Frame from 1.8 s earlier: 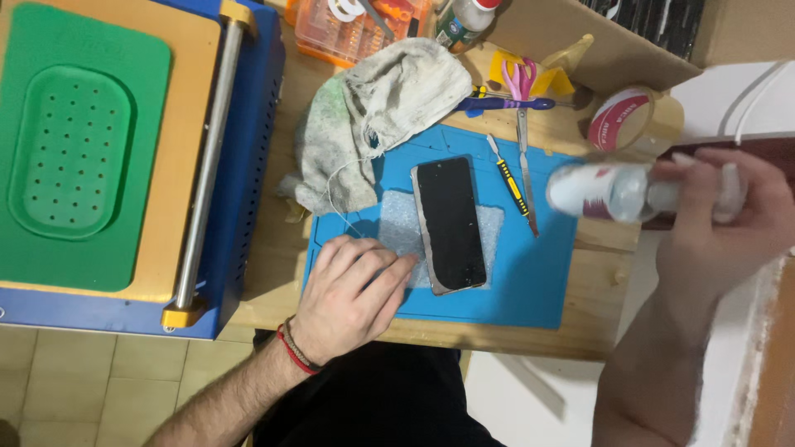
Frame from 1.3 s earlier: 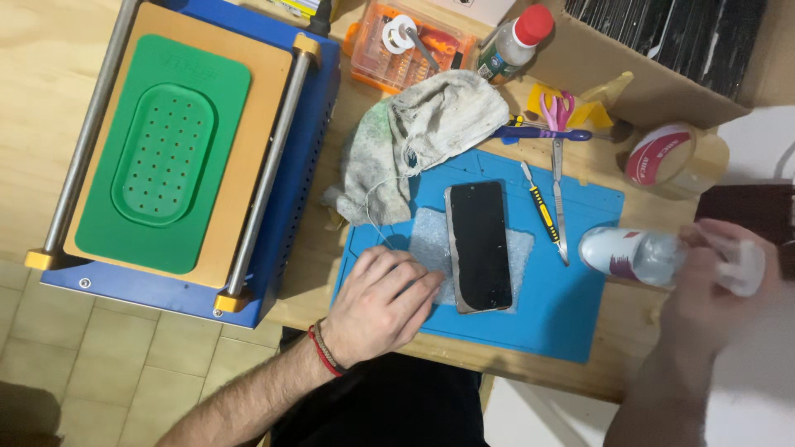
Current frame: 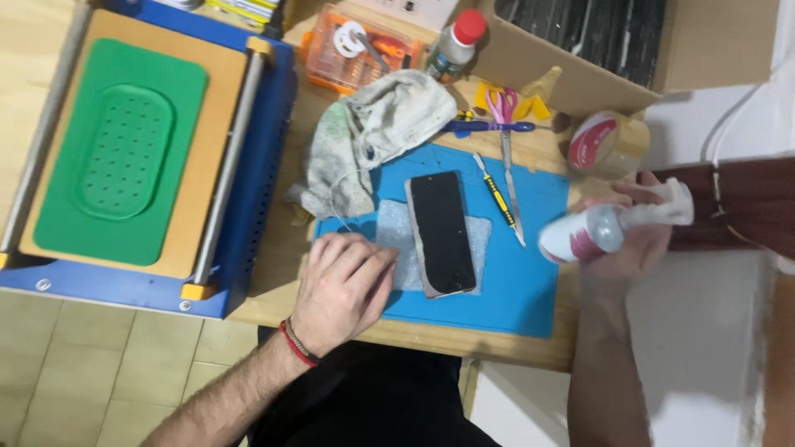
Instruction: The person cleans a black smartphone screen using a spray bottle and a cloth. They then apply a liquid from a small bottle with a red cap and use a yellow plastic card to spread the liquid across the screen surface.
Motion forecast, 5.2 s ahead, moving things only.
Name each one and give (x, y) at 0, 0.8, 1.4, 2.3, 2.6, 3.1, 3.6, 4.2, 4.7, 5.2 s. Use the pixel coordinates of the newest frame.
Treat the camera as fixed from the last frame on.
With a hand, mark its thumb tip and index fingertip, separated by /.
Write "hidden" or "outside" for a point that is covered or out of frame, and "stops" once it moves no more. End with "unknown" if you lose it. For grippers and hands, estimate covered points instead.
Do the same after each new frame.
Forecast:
clear spray bottle with white and magenta label: (602, 230) (498, 334) (504, 345) (446, 338) (442, 338) (443, 340) (457, 342) (438, 357) (408, 320) (412, 317)
stained grey-white cloth: (366, 130) (377, 145) (394, 161) (382, 172) (382, 172) (385, 173) (390, 171) (392, 180) (383, 180) (380, 177)
left hand: (393, 266)/(394, 255) (353, 222)/(362, 217) (343, 228)/(353, 216) (365, 261)/(341, 254) (353, 269)/(360, 253) (362, 271)/(379, 267) (379, 281)/(379, 280) (380, 259)/(373, 232) (352, 251)/(374, 240) (346, 250)/(368, 239)
right hand: (664, 225)/(652, 181) (538, 331)/(492, 287) (541, 345)/(495, 299) (469, 318)/(429, 284) (463, 315)/(426, 283) (462, 319)/(423, 285) (478, 322)/(436, 290) (445, 338)/(409, 309) (409, 293)/(384, 280) (412, 292)/(390, 273)

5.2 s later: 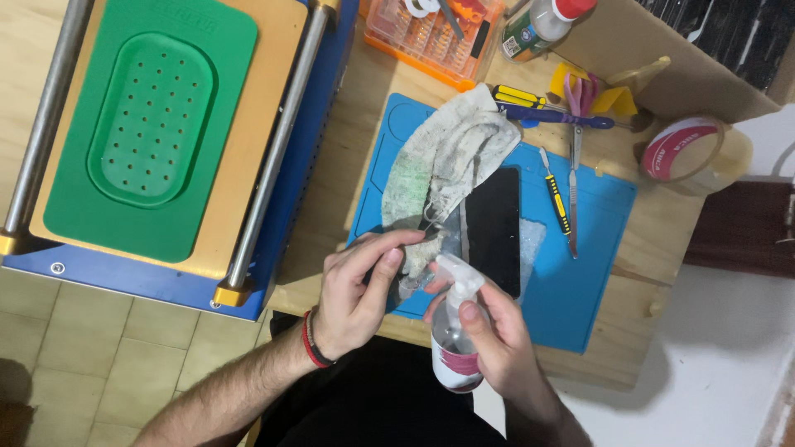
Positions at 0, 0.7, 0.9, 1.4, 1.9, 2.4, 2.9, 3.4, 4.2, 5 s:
clear spray bottle with white and magenta label: (457, 329) (464, 331) (464, 333) (462, 334) (463, 332) (461, 335) (460, 336) (683, 285) (709, 226) (700, 227)
left hand: (395, 251)/(419, 238) (397, 251)/(419, 238) (396, 251)/(418, 238) (397, 252)/(418, 238) (398, 251)/(419, 239) (398, 251)/(420, 240) (398, 253)/(420, 241) (440, 290)/(420, 235) (423, 258)/(413, 240) (413, 255)/(400, 245)
right hand: (464, 305)/(433, 273) (479, 315)/(448, 273) (478, 318)/(447, 300) (476, 318)/(443, 303) (477, 317)/(443, 288) (476, 318)/(445, 293) (475, 320)/(439, 295) (778, 306)/(789, 260) (748, 228)/outside (551, 216)/(569, 211)

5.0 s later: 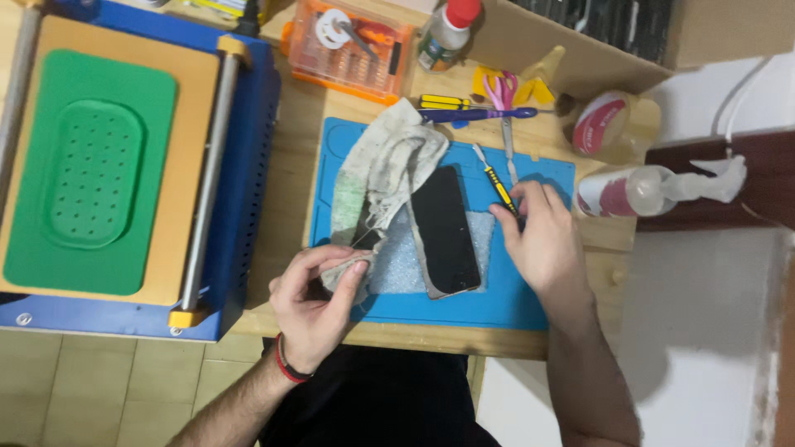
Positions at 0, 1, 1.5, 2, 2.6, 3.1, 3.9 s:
stained grey-white cloth: (379, 180) (303, 388) (462, 358) (463, 365) (470, 362) (475, 352) (452, 323)
yellow and black pry tool: (499, 189) (557, 251) (529, 253) stops
left hand: (362, 262)/(347, 254) (356, 363)/(360, 377) (550, 425)/(552, 412) (492, 359)/(484, 351) (485, 339)/(476, 338) (486, 336)/(455, 323) (453, 290)/(450, 223)
right hand: (497, 207)/(513, 200) (546, 260)/(538, 246) (558, 438)/(517, 398) (496, 379)/(494, 375) (495, 378)/(493, 369) (500, 366)/(496, 364) (493, 294)/(477, 287)

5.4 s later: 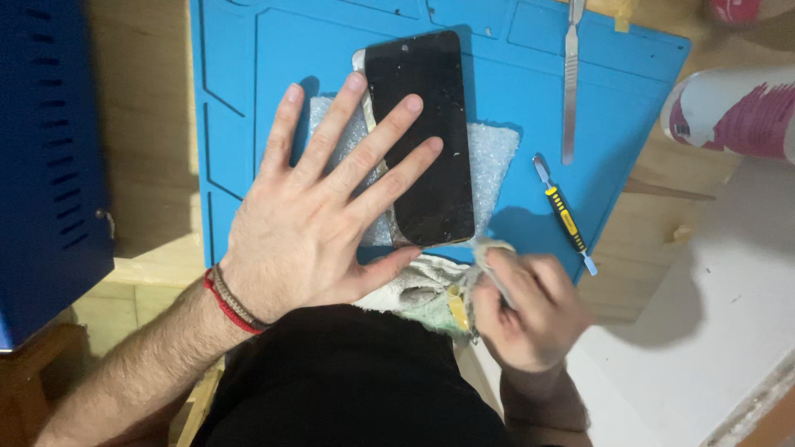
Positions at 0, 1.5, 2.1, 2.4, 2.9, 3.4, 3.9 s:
stained grey-white cloth: (435, 292) (635, 230) stops
small clear bottle with green label: hidden outside outside outside (411, 347) (420, 356) (428, 382)
red bottle cap: hidden hidden hidden outside (397, 296) (398, 343) (392, 379)
left hand: (428, 257)/(439, 142) (404, 275)/(397, 197) (383, 246)/(383, 201) (367, 248)/(359, 198) (306, 402)/(401, 295) (371, 366)/(424, 308) (370, 433)/(442, 347)
right hand: (507, 270)/(487, 257) outside outside outside (443, 372)/(399, 252) (418, 392)/(381, 351) (450, 405)/(382, 375)

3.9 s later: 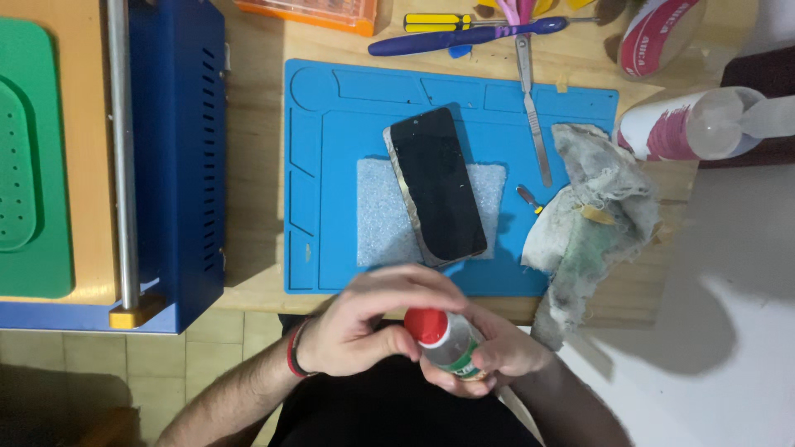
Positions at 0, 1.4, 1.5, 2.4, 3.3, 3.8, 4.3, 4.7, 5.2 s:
small clear bottle with green label: (455, 348) (472, 341) (461, 343) (469, 324) (505, 260) (507, 262) (514, 256) (525, 256) (483, 224)
red bottle cap: (425, 324) (450, 335) (431, 336) (454, 303) (345, 219) stops
left hand: (414, 351)/(457, 306) (450, 376)/(462, 315) (469, 358)/(438, 316) (448, 325)/(461, 289) (367, 226)/(337, 205) stops
right hand: (473, 360)/(420, 360) (436, 364)/(451, 311) (436, 357)/(444, 323) (469, 350)/(456, 288) (498, 277)/(561, 240) (507, 282)/(552, 248) (518, 274)/(563, 238) (546, 280)/(572, 241) (483, 238)/(518, 205)

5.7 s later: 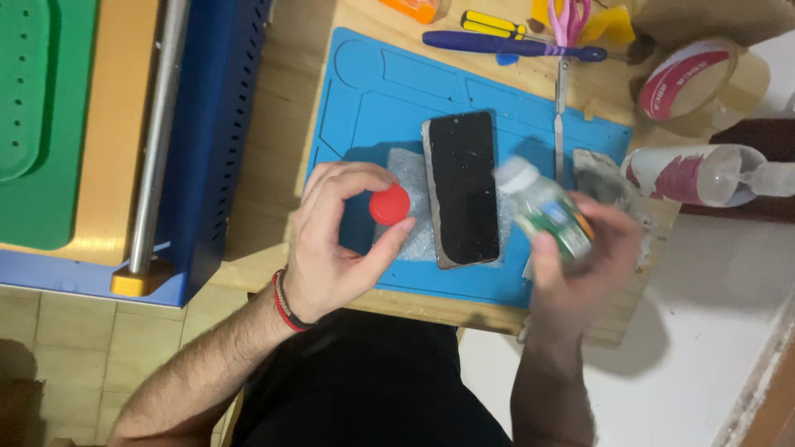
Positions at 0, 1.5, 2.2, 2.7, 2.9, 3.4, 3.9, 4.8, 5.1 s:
small clear bottle with green label: (548, 215) (462, 349) (475, 378) (478, 327) (555, 341) hidden hidden hidden hidden
red bottle cap: (390, 204) (460, 343) (482, 367) (469, 288) (515, 310) hidden hidden hidden hidden
left hand: (409, 216)/(385, 191) (463, 402)/(456, 239) (521, 405)/(549, 329) (515, 290)/(498, 240) (561, 347)/(568, 284) unknown
right hand: (543, 234)/(585, 213) (471, 384)/(475, 334) (464, 381)/(464, 332) (464, 339)/(473, 305) (517, 345)/(464, 288) (523, 336)/(507, 326) (506, 322)/(516, 279) (459, 294)/(478, 233) (469, 289)/(488, 226)

